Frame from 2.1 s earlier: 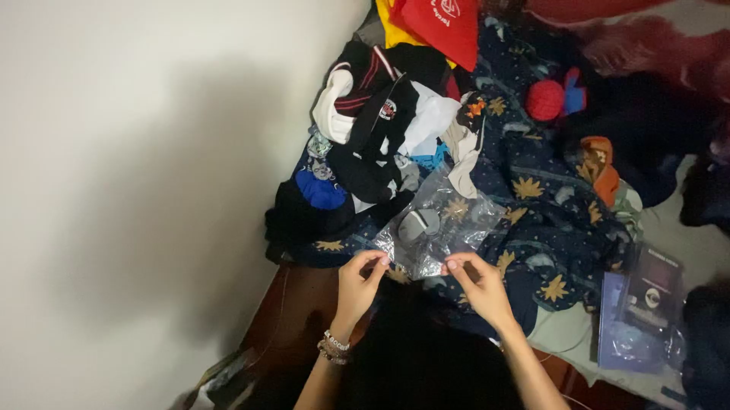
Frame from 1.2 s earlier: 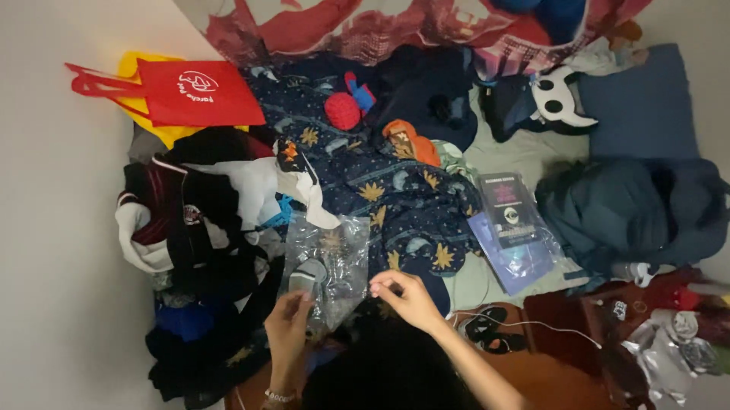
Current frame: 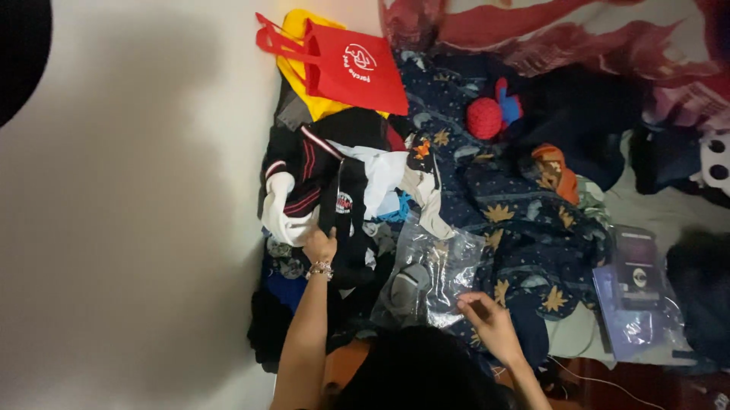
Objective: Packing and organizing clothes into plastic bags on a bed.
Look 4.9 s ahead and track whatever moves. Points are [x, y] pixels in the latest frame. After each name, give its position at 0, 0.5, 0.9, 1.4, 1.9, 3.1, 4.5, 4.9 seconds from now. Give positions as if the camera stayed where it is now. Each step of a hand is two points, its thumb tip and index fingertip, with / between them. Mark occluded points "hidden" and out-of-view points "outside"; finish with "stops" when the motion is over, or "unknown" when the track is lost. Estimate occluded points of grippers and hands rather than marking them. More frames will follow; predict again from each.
black jacket with white sleeves and red stripes: [314, 188] [349, 184] [439, 251] [492, 274] [595, 319] outside outside outside
left hand: [335, 228]/[318, 227] [414, 215]/[400, 228] [540, 354]/[522, 331] [435, 263]/[430, 214] [497, 253]/[474, 256] outside outside outside
right hand: [462, 305]/[462, 300] [430, 296]/[441, 255] [482, 260]/[482, 259] [574, 281]/[556, 260] [717, 354]/[683, 317] outside outside outside

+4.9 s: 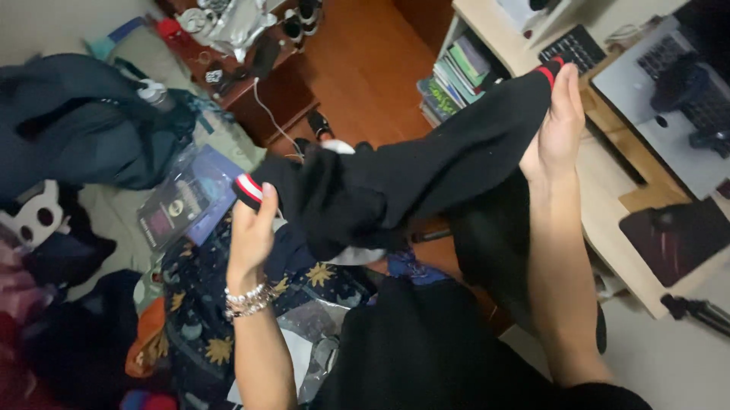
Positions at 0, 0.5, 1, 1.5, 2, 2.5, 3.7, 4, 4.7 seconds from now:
black jacket with white sleeves and red stripes: [388, 182] [313, 162] [372, 154] [378, 153] [414, 159] [454, 249] [579, 293] [567, 295] [565, 295]
left hand: [269, 188]/[276, 206] [175, 161]/[199, 166] [360, 129]/[354, 176] [366, 129]/[356, 146] [410, 205]/[380, 212] [390, 286]/[410, 276] [517, 221]/[535, 207] [511, 226]/[537, 202] [506, 249]/[511, 225]
right hand: [571, 68]/[549, 72] [498, 99]/[494, 101] [365, 222]/[362, 162] [395, 204]/[387, 185] [396, 221]/[379, 178] [443, 314]/[459, 284] [640, 336]/[659, 324] [609, 317]/[632, 308] [599, 312]/[620, 295]

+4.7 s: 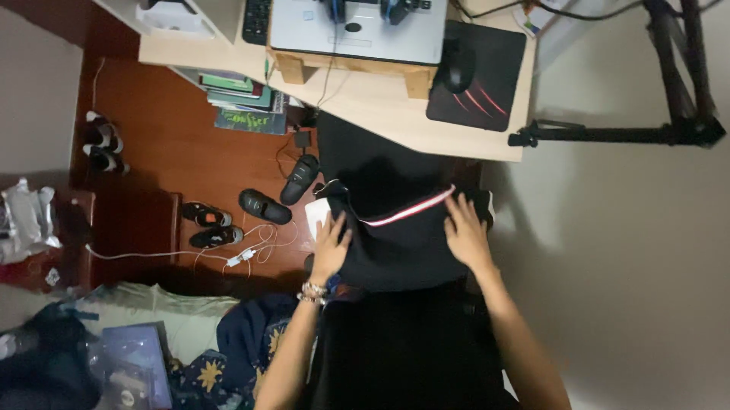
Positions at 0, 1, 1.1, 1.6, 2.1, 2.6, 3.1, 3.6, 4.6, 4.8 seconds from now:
black jacket with white sleeves and red stripes: [399, 241] [427, 249] [432, 256] [457, 261] [494, 245] stops
black swivel chair: [382, 177] [392, 182] [396, 185] [408, 194] [393, 176] stops
left hand: [349, 230]/[336, 208] [377, 270]/[371, 248] [382, 278]/[377, 254] [402, 308]/[406, 286] [310, 302]/[315, 286] [199, 356]/[195, 341] [176, 387]/[182, 373] [160, 393]/[165, 381] outside outside
right hand: [449, 217]/[453, 190] [478, 243]/[489, 221] [484, 251]/[495, 228] [511, 235]/[525, 224] [363, 283]/[373, 260] [230, 312]/[229, 293] [188, 307]/[184, 301] [152, 287]/[161, 282] [134, 363]/[130, 340] [135, 353]/[128, 332]

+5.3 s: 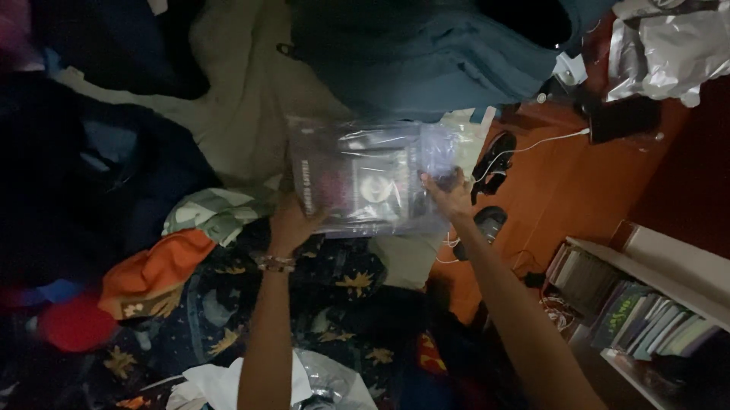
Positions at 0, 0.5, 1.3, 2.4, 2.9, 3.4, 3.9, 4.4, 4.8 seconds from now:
plastic-wrapped books: [371, 180] [385, 193] [562, 359] outside outside outside outside outside outside
left hand: [331, 206]/[316, 205] [338, 181]/[322, 196] [509, 307]/[481, 306] outside outside outside [483, 398]/[481, 398] outside/[481, 405] outside
right hand: [425, 179]/[464, 166] [432, 195]/[443, 191] [589, 380]/[572, 359] outside outside outside outside outside outside

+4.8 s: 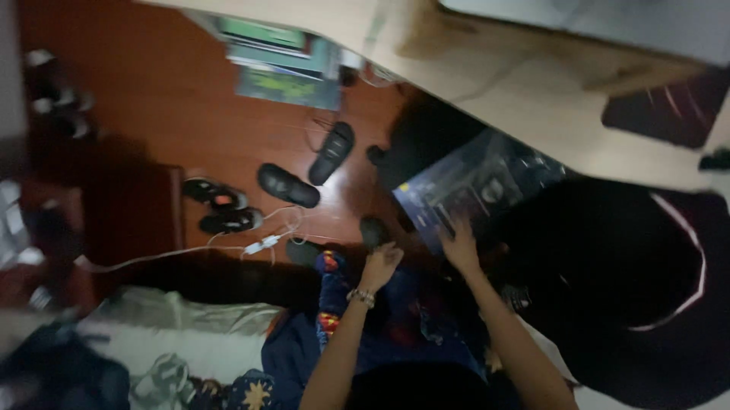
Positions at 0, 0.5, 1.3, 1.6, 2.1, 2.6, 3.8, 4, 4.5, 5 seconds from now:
left hand: [402, 251]/[397, 245] [275, 328]/[268, 316] outside outside outside outside outside outside outside outside
right hand: [439, 228]/[453, 207] [339, 293]/[342, 270] [208, 407]/[206, 391] [217, 397]/[210, 391] [257, 400]/[259, 397] outside/[294, 407] outside outside outside outside

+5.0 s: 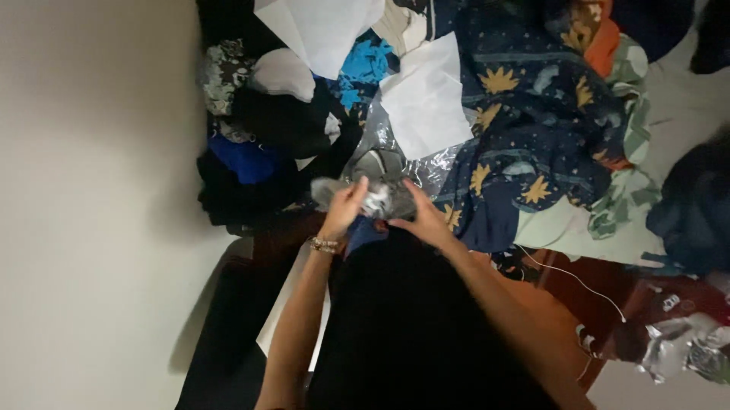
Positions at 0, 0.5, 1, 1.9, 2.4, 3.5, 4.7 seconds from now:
gray sock: [371, 199] [387, 217] [435, 221] [479, 252] [491, 301] outside outside
gray sock with white stripe: [380, 165] [380, 165] [380, 168] [454, 273] [456, 312] [446, 404] outside
left hand: [361, 179]/[365, 200] [367, 188]/[356, 201] [370, 176]/[363, 171] [437, 279]/[438, 278] [481, 298]/[489, 288] outside/[455, 406] outside
right hand: [389, 217]/[402, 182] [404, 222]/[403, 214] [445, 232]/[450, 233] [476, 265]/[477, 260] [475, 308]/[490, 306] outside/[441, 406] outside

